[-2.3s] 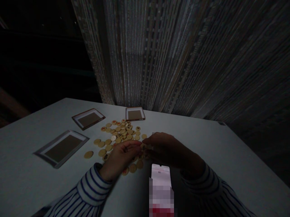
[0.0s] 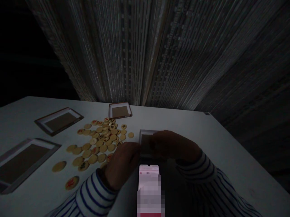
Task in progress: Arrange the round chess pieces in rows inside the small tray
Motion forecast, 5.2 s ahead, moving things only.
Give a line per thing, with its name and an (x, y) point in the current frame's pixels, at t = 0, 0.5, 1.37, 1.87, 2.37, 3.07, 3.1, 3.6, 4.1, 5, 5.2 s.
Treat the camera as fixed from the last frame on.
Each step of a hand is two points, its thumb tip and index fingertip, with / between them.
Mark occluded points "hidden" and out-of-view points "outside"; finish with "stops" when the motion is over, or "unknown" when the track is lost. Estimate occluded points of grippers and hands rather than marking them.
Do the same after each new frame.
left hand: (137, 152)/(142, 149) (137, 154)/(142, 151) (137, 155)/(143, 152) (138, 154)/(143, 152) (137, 154)/(142, 152) (138, 155)/(143, 152) (138, 155)/(143, 152) (138, 154)/(143, 152) (140, 154)/(147, 149) stops
right hand: (151, 148)/(150, 148) (149, 150)/(149, 152) (149, 152)/(148, 152) (149, 152)/(146, 154) (152, 150)/(148, 153) (151, 150)/(148, 152) (151, 150)/(148, 152) (151, 150)/(145, 152) unknown

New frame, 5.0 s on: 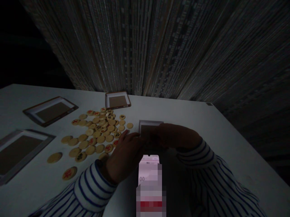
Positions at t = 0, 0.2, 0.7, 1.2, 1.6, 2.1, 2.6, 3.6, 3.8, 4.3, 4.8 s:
left hand: (140, 146)/(148, 142) (140, 147)/(148, 141) (140, 147)/(147, 142) (140, 147)/(147, 142) (137, 139)/(139, 138) (121, 126)/(121, 124) (65, 133)/(73, 129) (90, 151)/(100, 147) (94, 161)/(105, 157) (100, 163)/(107, 157) (100, 162)/(107, 159)

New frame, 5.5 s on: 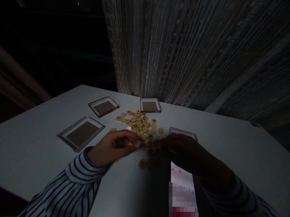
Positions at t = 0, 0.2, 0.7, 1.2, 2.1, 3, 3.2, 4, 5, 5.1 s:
round wooden chess piece with red character: (138, 144) (135, 140) (134, 141) (134, 140) (134, 140) (136, 152) (136, 154) (135, 157) hidden hidden
left hand: (135, 149)/(137, 141) (134, 146)/(136, 136) (134, 141)/(136, 135) (134, 140)/(136, 136) (137, 149)/(140, 138) (135, 156)/(142, 147) (134, 160)/(141, 151) (132, 162)/(139, 154) (136, 155)/(143, 144) (137, 155)/(143, 143)
right hand: (162, 149)/(161, 149) (162, 150)/(160, 148) (160, 152)/(157, 150) (160, 152)/(157, 150) (160, 152)/(158, 150) (160, 153)/(158, 152) (160, 153)/(157, 150) (153, 165)/(151, 165) stops

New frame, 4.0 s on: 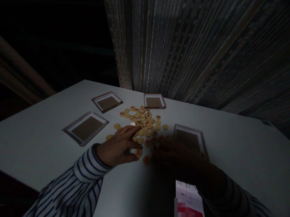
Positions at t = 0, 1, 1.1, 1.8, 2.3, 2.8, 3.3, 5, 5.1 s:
left hand: (136, 158)/(142, 150) (140, 152)/(147, 141) (141, 151)/(146, 140) (141, 151)/(148, 140) (143, 153)/(150, 143) (145, 154)/(150, 146) (147, 154)/(151, 147) (144, 160)/(147, 156) (144, 160)/(147, 156)
right hand: (157, 162)/(155, 162) (156, 164)/(155, 161) (157, 163)/(155, 160) (158, 159)/(153, 153) (157, 157)/(152, 151) (156, 154)/(151, 150) (154, 159)/(150, 152) (156, 161)/(155, 162) (156, 162)/(155, 162)

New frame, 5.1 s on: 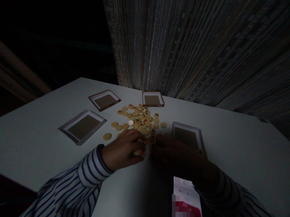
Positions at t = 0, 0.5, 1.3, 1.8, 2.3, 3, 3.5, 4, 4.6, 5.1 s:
left hand: (142, 157)/(145, 153) (142, 158)/(147, 150) (144, 151)/(150, 144) (144, 150)/(150, 144) (144, 150)/(150, 144) (145, 150)/(151, 143) (142, 145)/(147, 140) (129, 126)/(132, 123) (118, 116)/(119, 113) (119, 118)/(120, 117)
right hand: (154, 159)/(153, 160) (154, 160)/(154, 154) (157, 156)/(156, 153) (160, 157)/(159, 155) (163, 157)/(159, 152) (165, 152)/(159, 146) (169, 150)/(162, 141) (165, 152)/(160, 148) (162, 155)/(160, 153) (160, 157)/(159, 156)

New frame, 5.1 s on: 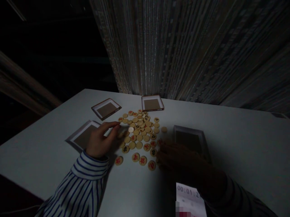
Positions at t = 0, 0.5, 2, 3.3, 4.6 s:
left hand: (118, 127)/(119, 125) (123, 131)/(126, 129) (133, 127)/(136, 125) stops
right hand: (161, 164)/(160, 163) (167, 144)/(168, 146) (166, 141)/(166, 139) (166, 137)/(165, 137) (166, 134)/(156, 127)

